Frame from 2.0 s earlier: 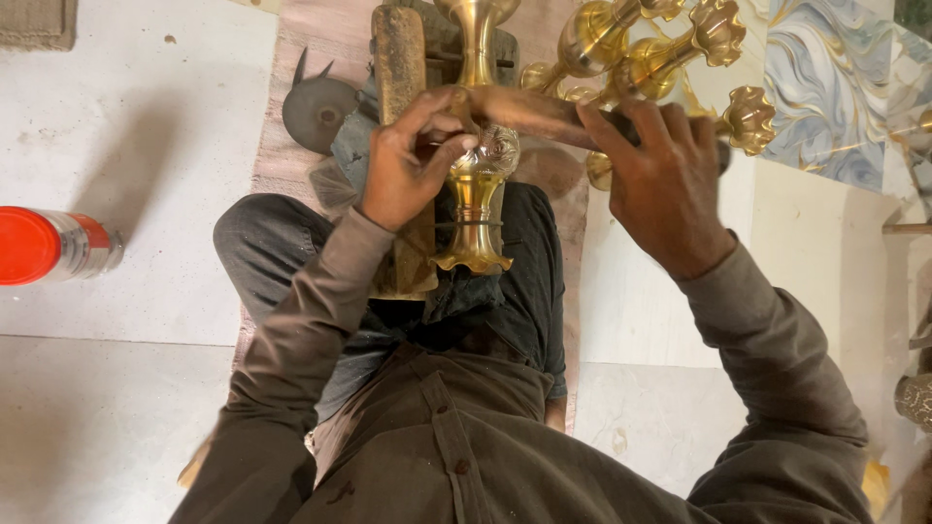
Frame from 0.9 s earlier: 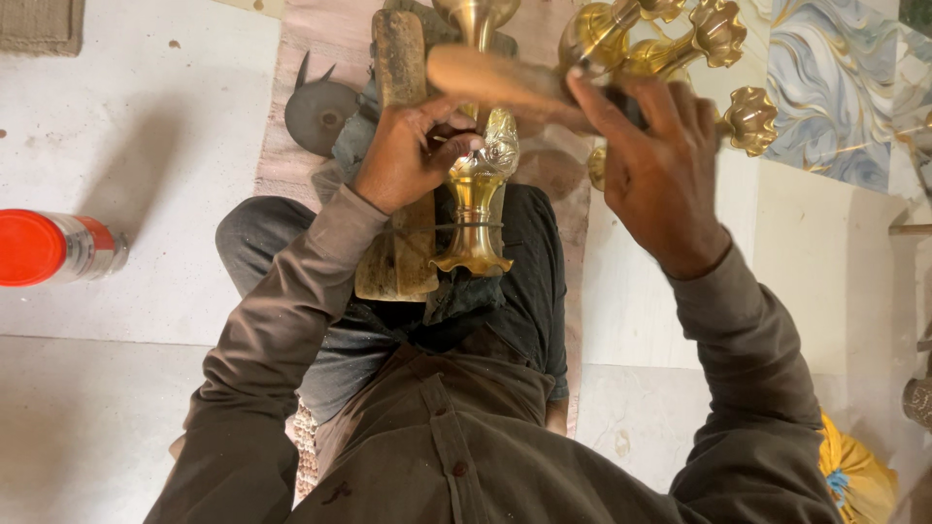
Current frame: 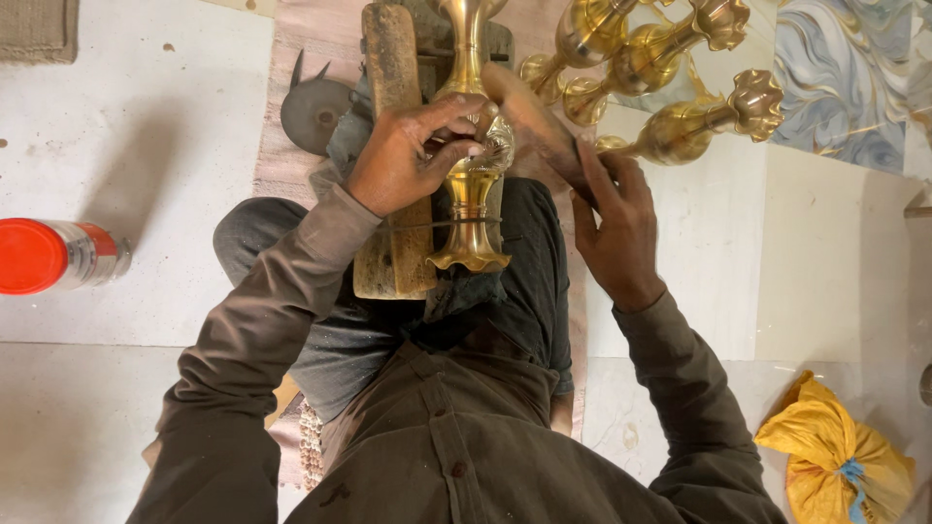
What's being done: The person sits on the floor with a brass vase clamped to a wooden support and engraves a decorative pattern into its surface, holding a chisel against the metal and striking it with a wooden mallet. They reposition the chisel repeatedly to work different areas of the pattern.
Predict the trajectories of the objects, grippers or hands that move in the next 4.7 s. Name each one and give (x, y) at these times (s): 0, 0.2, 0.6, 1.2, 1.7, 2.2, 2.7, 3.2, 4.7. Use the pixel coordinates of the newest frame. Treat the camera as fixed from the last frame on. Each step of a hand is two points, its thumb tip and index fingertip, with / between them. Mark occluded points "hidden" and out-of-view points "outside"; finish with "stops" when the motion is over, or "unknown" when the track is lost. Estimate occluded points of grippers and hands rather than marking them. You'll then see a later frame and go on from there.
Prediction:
flat wooden mallet: (561, 147) (557, 143) (567, 131) (628, 132) (590, 168) (617, 189) (634, 206) (627, 263) (593, 270)
small metal chisel: (478, 122) (480, 126) (466, 131) (500, 153) (502, 156) (501, 164) (507, 167) (507, 181) (515, 193)
left hand: (484, 146)/(494, 90) (480, 147)/(491, 92) (482, 154)/(496, 112) (492, 166)/(524, 127) (490, 167)/(521, 132) (486, 173)/(522, 146) (476, 162)/(527, 151) (477, 176)/(520, 172) (481, 181)/(482, 169)
right hand: (581, 192)/(581, 136) (582, 190)/(577, 137) (608, 173)/(589, 116) (596, 191)/(639, 137) (593, 208)/(625, 169) (591, 218)/(646, 189) (588, 234)/(625, 207) (589, 266)/(651, 262) (560, 257)/(605, 243)

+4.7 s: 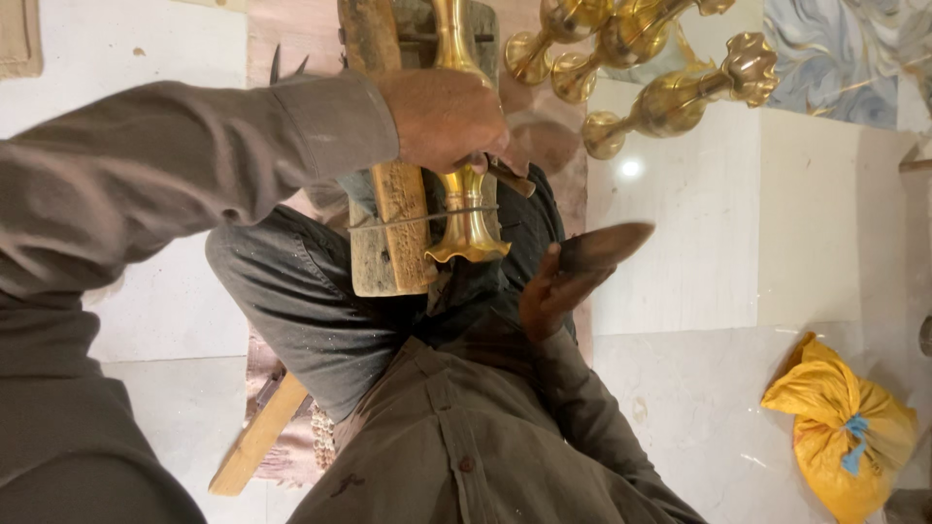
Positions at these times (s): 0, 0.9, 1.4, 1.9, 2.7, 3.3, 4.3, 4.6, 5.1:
flat wooden mallet: (594, 250) (584, 255) (576, 188) (584, 162) (572, 165) (587, 188) (579, 137) (576, 120) (551, 124)
small metal chisel: (510, 178) (507, 184) (498, 159) (484, 141) (478, 144) (478, 158) (467, 131) (445, 141) hidden
left hand: (474, 168)/(475, 155) (471, 176)/(512, 175) (478, 150)/(507, 153) (477, 149)/(490, 124) (466, 155)/(488, 126) (458, 164)/(484, 140) (460, 145)/(464, 113) (454, 147)/(457, 129) (438, 159)/(431, 149)
right hand: (560, 239)/(605, 222) (560, 231)/(607, 213) (589, 226)/(626, 200) (608, 205)/(610, 167) (599, 206)/(614, 161) (594, 215)/(606, 183) (612, 171)/(593, 127) (627, 145)/(603, 100) (576, 135)/(535, 114)

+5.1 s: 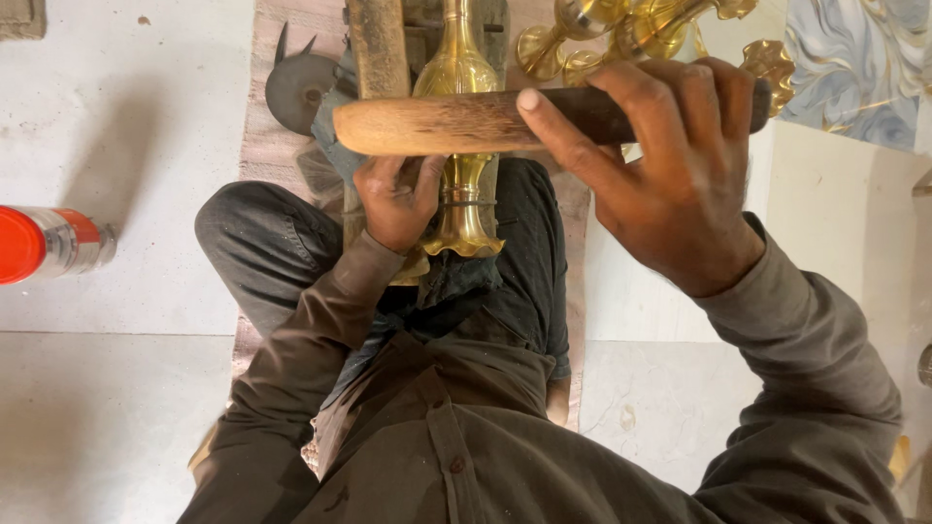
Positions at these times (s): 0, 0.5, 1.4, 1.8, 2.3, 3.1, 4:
flat wooden mallet: (553, 119) (510, 113) (574, 114) (578, 118) (569, 103) (640, 170) (574, 123)
small metal chisel: hidden hidden (427, 131) (440, 122) (461, 122) (490, 132) (435, 105)
left hand: (440, 149)/(432, 139) (440, 150)/(429, 129) (435, 128)/(421, 112) (458, 140)/(447, 98) (461, 138)/(458, 101) (472, 146)/(496, 112) (444, 119)/(427, 69)
right hand: (578, 133)/(537, 108) (542, 130)/(498, 99) (607, 130)/(572, 94) (615, 141)/(583, 101) (631, 145)/(603, 108) (615, 198)/(656, 158) (611, 161)/(593, 114)

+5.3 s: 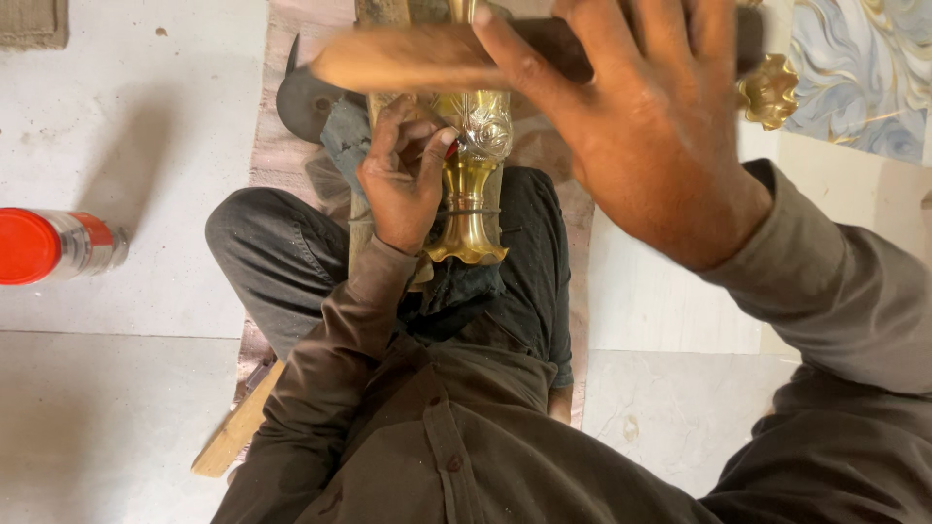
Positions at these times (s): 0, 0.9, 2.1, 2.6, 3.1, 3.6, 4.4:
flat wooden mallet: (536, 52) (563, 62) (533, 34) (609, 81) (607, 118) (601, 152) (612, 245)
small metal chisel: (430, 124) (421, 122) (443, 106) (469, 98) (498, 94) (513, 112) (520, 155)
left hand: (447, 134)/(415, 94) (440, 135)/(396, 98) (458, 123)/(428, 77) (473, 115)/(469, 60) (483, 116)/(504, 67) (485, 121)/(514, 84) (487, 147)/(527, 132)
right hand: (569, 77)/(520, 40) (573, 105)/(539, 51) (575, 114)/(551, 36) (658, 104)/(614, 50) (634, 176)/(638, 110) (611, 212)/(634, 157) (575, 249)/(623, 227)

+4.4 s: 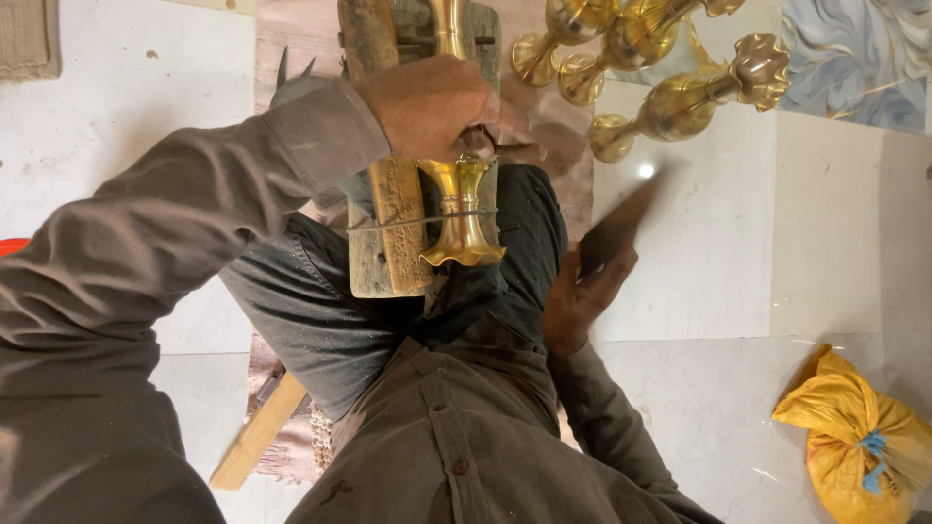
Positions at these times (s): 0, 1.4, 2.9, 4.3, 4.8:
flat wooden mallet: (612, 237) (600, 160) (523, 20) (551, 145) (555, 202)
small metal chisel: (514, 153) (514, 118) (438, 109) (451, 104) (520, 148)
left hand: (480, 147)/(520, 129) (482, 121)/(522, 97) (455, 125)/(426, 76) (456, 124)/(438, 69) (488, 155)/(522, 131)
right hand: (575, 243)/(622, 218) (612, 212)/(625, 160) (618, 11)/outside (590, 186)/(584, 129) (551, 225)/(571, 173)

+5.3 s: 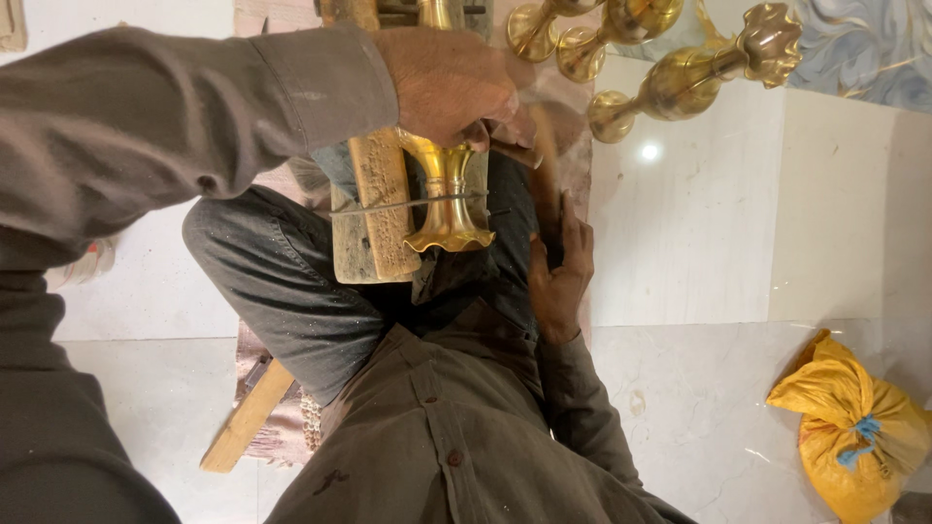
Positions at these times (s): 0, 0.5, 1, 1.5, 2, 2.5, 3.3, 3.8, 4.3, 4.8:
flat wooden mallet: (553, 196) (588, 235) (615, 219) (566, 201) (545, 157) (580, 96) (508, 86) (598, 100) (564, 101) (519, 91)
small metal chisel: (511, 151) (510, 156) (513, 135) (512, 136) (431, 87) (416, 102) (405, 128) (410, 116) (405, 123) (407, 129)
left hand: (475, 156)/(521, 133) (478, 159)/(519, 145) (477, 133)/(471, 116) (487, 140)/(537, 124) (443, 97)/(428, 62) (436, 117)/(407, 79) (432, 122)/(413, 103) (435, 124)/(411, 85) (436, 123)/(416, 100) (437, 126)/(423, 104)
right hand: (539, 239)/(568, 195) (563, 238)/(609, 220) (572, 237)/(631, 214) (545, 247)/(577, 205) (550, 212)/(564, 156) (600, 115)/(563, 78) (542, 105)/(495, 69) (585, 122)/(553, 74) (583, 139)/(543, 90) (596, 134)/(546, 89)

